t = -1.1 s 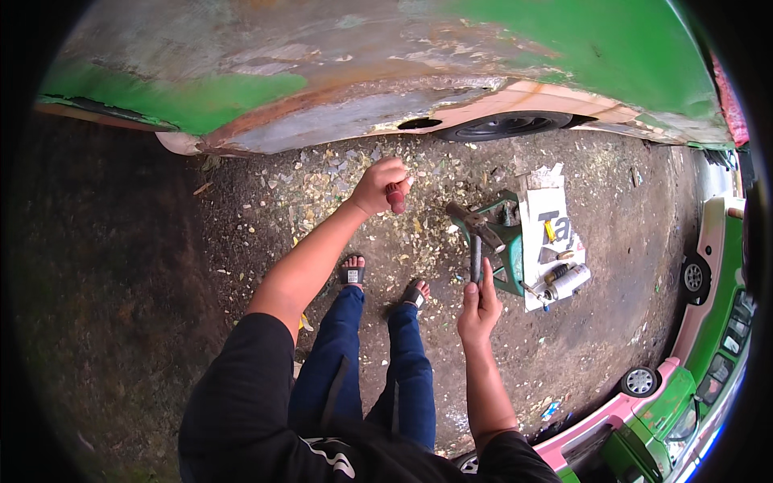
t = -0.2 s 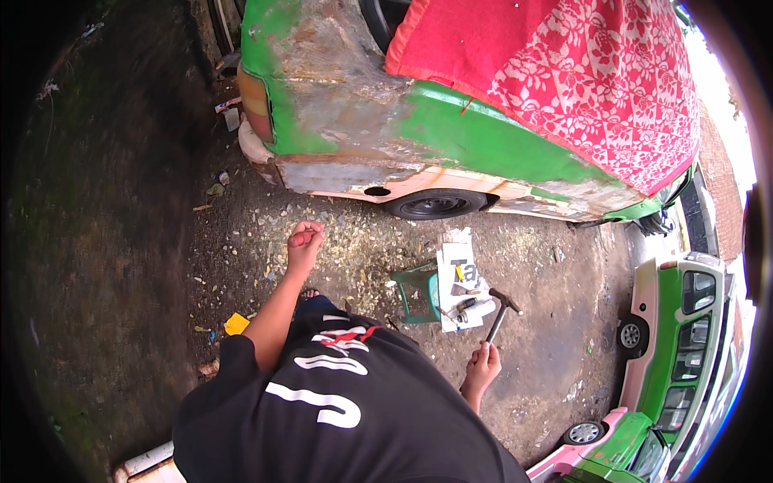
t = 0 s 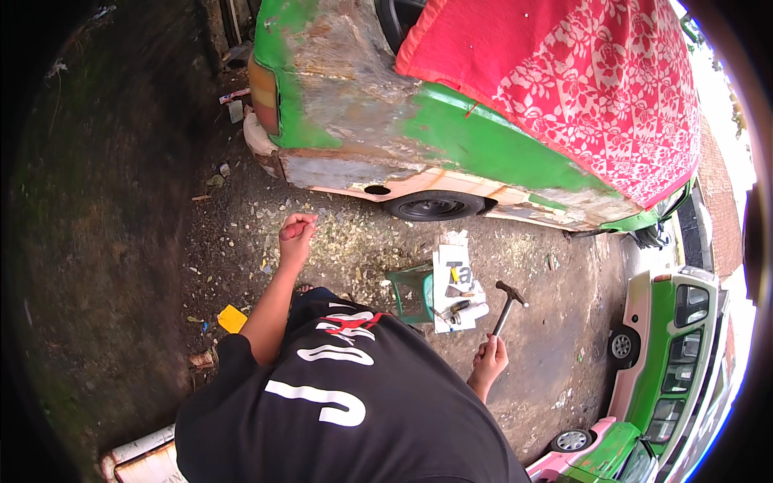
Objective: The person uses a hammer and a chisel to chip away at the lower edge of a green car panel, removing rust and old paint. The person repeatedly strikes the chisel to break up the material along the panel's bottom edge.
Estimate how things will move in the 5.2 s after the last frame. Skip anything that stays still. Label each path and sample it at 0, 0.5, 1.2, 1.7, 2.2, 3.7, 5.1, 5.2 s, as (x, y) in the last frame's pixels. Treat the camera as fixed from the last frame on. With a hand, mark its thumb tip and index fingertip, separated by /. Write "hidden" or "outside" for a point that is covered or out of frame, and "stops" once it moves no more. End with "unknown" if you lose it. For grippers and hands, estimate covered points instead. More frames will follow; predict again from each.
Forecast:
metal hammer: (506, 308) (481, 270) (443, 207) (442, 212) (434, 223) (443, 212) stops
red-handled chisel: (294, 229) (271, 227) (315, 198) (334, 224) (326, 247) (393, 184) (403, 196) (404, 196)
left hand: (312, 225)/(310, 222) (288, 219)/(283, 216) (334, 195)/(330, 192) (352, 217)/(348, 214) (343, 238)/(339, 237) (404, 184)/(406, 183) (408, 195)/(410, 191) (409, 196)/(411, 191)
right hand: (493, 336)/(486, 336) (474, 301)/(467, 303) (449, 236)/(449, 239) (453, 237)/(454, 237) (444, 250)/(445, 247) (462, 233)/(462, 228) (464, 243)/(463, 227) (461, 241)/(460, 226)

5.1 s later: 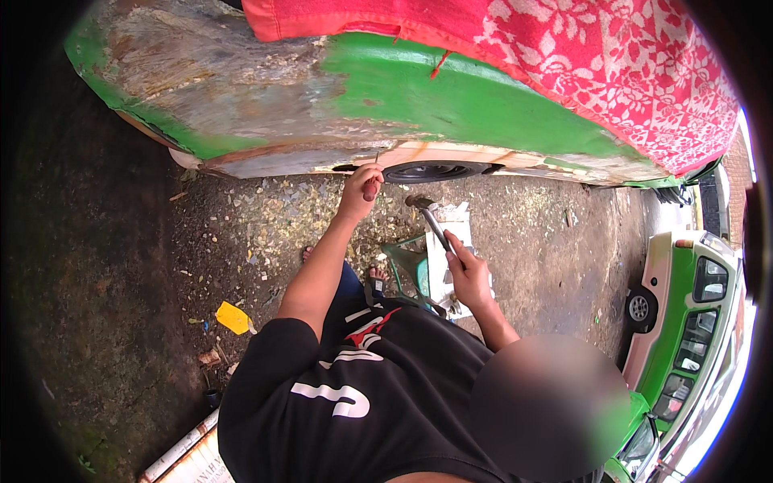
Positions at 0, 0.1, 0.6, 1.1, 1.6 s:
metal hammer: (430, 217) (428, 217) (403, 208) (428, 222) (396, 218)
right hand: (450, 255)/(449, 232) (446, 254)/(445, 231) (431, 241)/(423, 219) (447, 258)/(445, 238) (429, 251)/(419, 229)

